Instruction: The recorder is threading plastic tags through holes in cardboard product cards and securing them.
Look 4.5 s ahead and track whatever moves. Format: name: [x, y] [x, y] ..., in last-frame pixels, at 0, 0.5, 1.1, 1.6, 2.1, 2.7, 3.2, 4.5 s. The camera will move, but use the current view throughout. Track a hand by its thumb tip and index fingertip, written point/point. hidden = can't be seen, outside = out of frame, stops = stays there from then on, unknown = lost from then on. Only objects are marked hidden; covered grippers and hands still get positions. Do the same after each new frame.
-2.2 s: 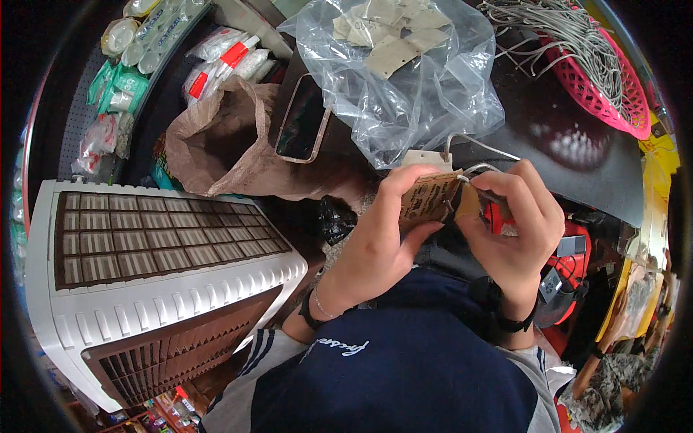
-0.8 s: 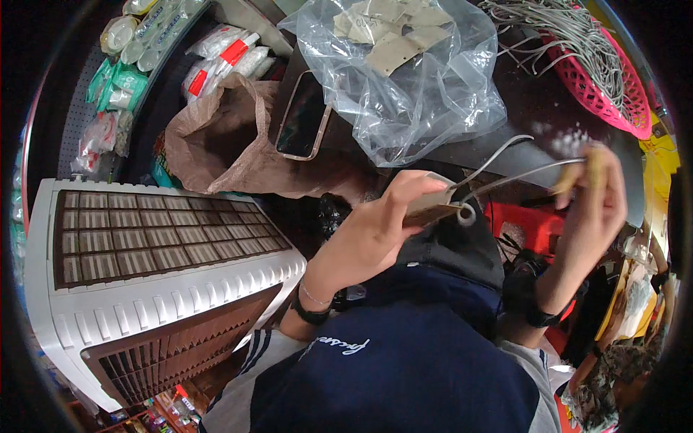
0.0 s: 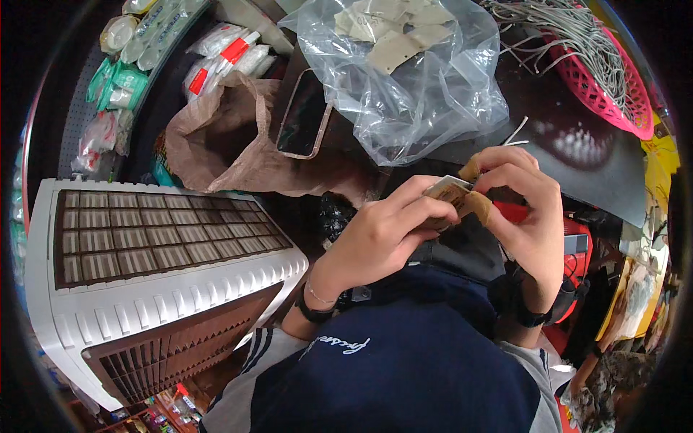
printed brown card stack with grey backing: [447, 198] [449, 202] [426, 202] [414, 183] [394, 175] [392, 179] [422, 190] [435, 195]
grey cord tag: [507, 142] [516, 143] [475, 172] [450, 154] [431, 144] [429, 148] [456, 160] [470, 165]
left hand: [431, 234]/[451, 215] [435, 230]/[457, 208] [441, 253]/[446, 195] [433, 233]/[425, 168] [425, 220]/[409, 168] [421, 215]/[406, 171] [435, 229]/[434, 189] [441, 233]/[443, 196]
right hand: [477, 203]/[487, 191] [479, 199]/[489, 190] [499, 195]/[510, 172] [449, 212]/[447, 202] [441, 196]/[443, 182] [432, 200]/[439, 182] [465, 173]/[461, 164] [488, 161]/[481, 155]

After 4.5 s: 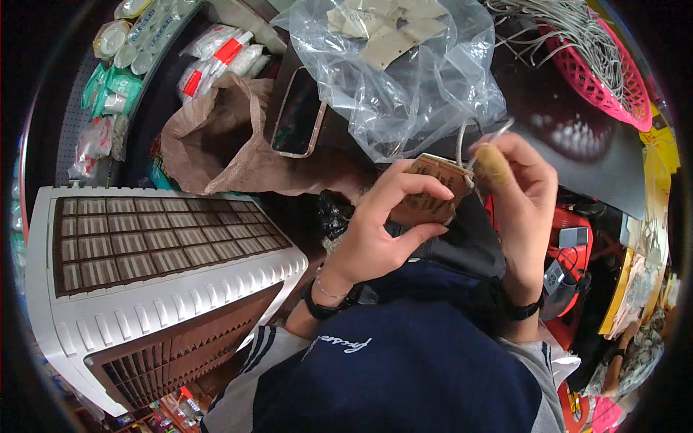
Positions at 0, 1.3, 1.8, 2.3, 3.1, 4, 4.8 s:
printed brown card stack with grey backing: [433, 191] [408, 170] [397, 218] [478, 230] hidden [462, 261] [488, 285]
grey cord tag: [468, 160] [445, 121] [448, 182] [526, 207] [538, 199] [474, 217] [491, 225]
left hand: [440, 229]/[441, 191] [429, 211]/[419, 161] [424, 230]/[399, 193] [482, 245]/[487, 215] [480, 256]/[498, 235] [453, 215]/[459, 200] [479, 219]/[480, 171]
right hand: [486, 155]/[479, 150] outside [500, 257]/[490, 230] [548, 179]/[526, 181] [599, 129]/[575, 107] [491, 241]/[493, 232] [504, 235]/[507, 225]

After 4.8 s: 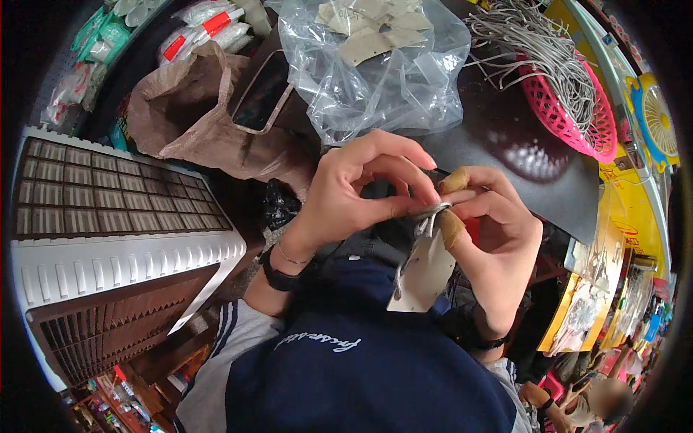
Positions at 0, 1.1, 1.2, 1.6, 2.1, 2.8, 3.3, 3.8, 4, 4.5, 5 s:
printed brown card stack with grey backing: [423, 271] [429, 272] [426, 267] [384, 236] [382, 275] [382, 197] [451, 221] hidden hidden hidden hidden
grey cord tag: [431, 213] [435, 210] [437, 206] [424, 195] [400, 193] [409, 160] [439, 152] hidden hidden hidden hidden
left hand: [419, 207]/[426, 159] [410, 215]/[401, 159] [411, 212]/[398, 153] [407, 172]/[373, 117] [394, 137]/[371, 85] [398, 95]/[369, 51] [382, 109]/[350, 50] [360, 135]/[353, 100] [352, 138]/[348, 110] [347, 145]/[345, 121] [354, 119]/[354, 96]
right hand: [443, 224]/[447, 214] [438, 210]/[438, 194] [440, 210]/[443, 192] [417, 230]/[424, 207] [404, 258]/[389, 190] [402, 221]/[411, 166] [474, 216]/[492, 168] [641, 273]/[646, 271] [609, 262]/[616, 259] [610, 141]/[604, 131] [596, 124]/[588, 118]

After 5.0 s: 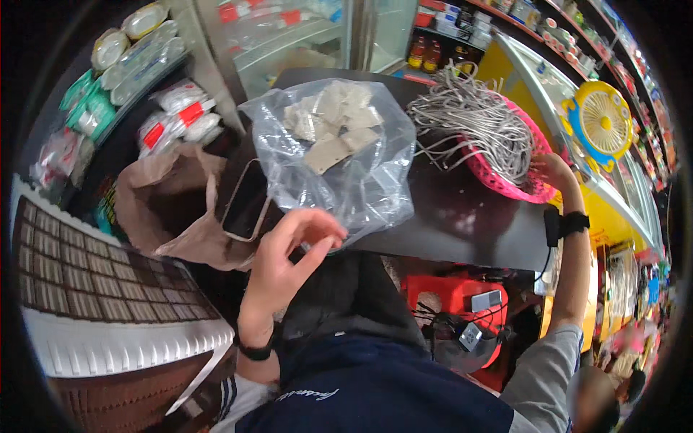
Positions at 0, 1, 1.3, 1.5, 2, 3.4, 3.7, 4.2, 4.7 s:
printed brown cardboard card: hidden [468, 197] [453, 228] [457, 237] [438, 270] [404, 274] [403, 273] [431, 267] [418, 262]
grey punched backing card: [327, 154] [321, 136] [374, 173] [404, 230] [404, 249] hidden hidden [414, 268] [393, 256]
left hand: [329, 238]/[327, 219] [319, 157]/[300, 128] [359, 200]/[337, 151] [395, 259]/[373, 199] [409, 288]/[382, 199] [396, 225]/[426, 245] [389, 224]/[416, 233] [438, 286]/[436, 227] [418, 298]/[417, 211]
right hand: [536, 161]/[528, 158] [487, 214]/[491, 192] [473, 236]/[477, 213] [479, 244]/[479, 224] [460, 269]/[460, 253] [403, 309]/[413, 267] [400, 305]/[413, 264] [414, 294]/[443, 248] [423, 298]/[438, 258]

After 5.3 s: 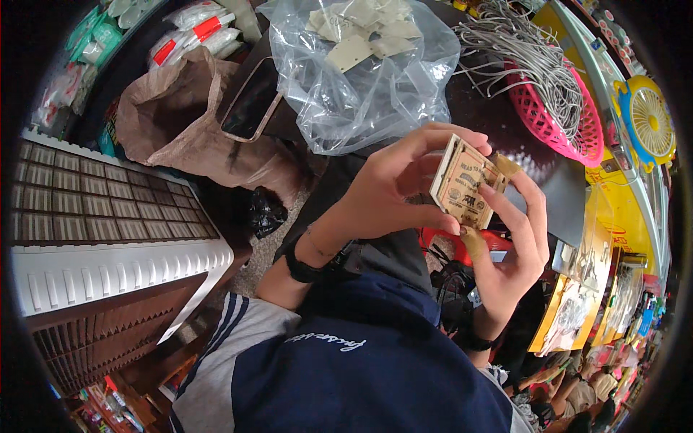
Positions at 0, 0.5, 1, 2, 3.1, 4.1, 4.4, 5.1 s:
printed brown cardboard card: [469, 184] [467, 189] [464, 176] [411, 135] [434, 156] [436, 162] [436, 161] [436, 156]
grey punched backing card: [441, 173] hidden hidden hidden [457, 210] hidden hidden hidden
left hand: [457, 245]/[471, 131] [456, 251]/[475, 146] [460, 212]/[472, 135] [418, 153]/[420, 127] [444, 194]/[444, 149] [450, 209]/[449, 159] [450, 203]/[449, 158] [444, 190]/[446, 155]
right hand: [464, 230]/[484, 191] [459, 234]/[478, 194] [452, 226]/[474, 184] [544, 148]/[548, 135] [479, 203]/[476, 190] [471, 207]/[477, 193] [473, 207]/[492, 191] [465, 205]/[469, 194]

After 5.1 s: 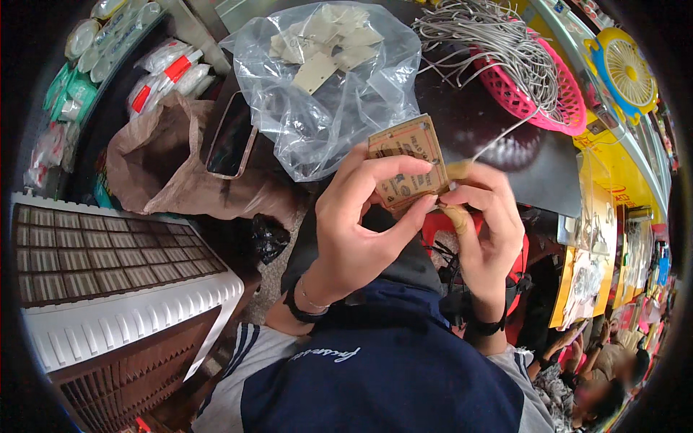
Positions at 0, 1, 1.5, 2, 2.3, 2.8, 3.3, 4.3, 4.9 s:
printed brown cardboard card: [408, 165] [400, 177] [195, 136] [175, 145] [160, 156] [163, 152] [275, 138] [369, 154] [388, 170]
grey cord tag: [491, 144] [482, 160] [345, 182] [323, 189] [315, 192] [325, 194] [365, 195] [415, 216] [420, 210]
left hand: [423, 196]/[416, 162] [412, 210]/[420, 196] [220, 142]/[203, 120] [194, 137]/[178, 127] [178, 144]/[162, 138] [185, 145]/[160, 137] [326, 173]/[281, 127] [410, 201]/[391, 161] [403, 216]/[402, 187]
right hand: [448, 205]/[449, 195] [420, 227]/[428, 206] [453, 242]/[443, 262] [442, 247]/[436, 265] [448, 247]/[443, 264] [456, 244]/[444, 263] [430, 238]/[425, 201] [419, 220]/[423, 202] [440, 209]/[431, 194]

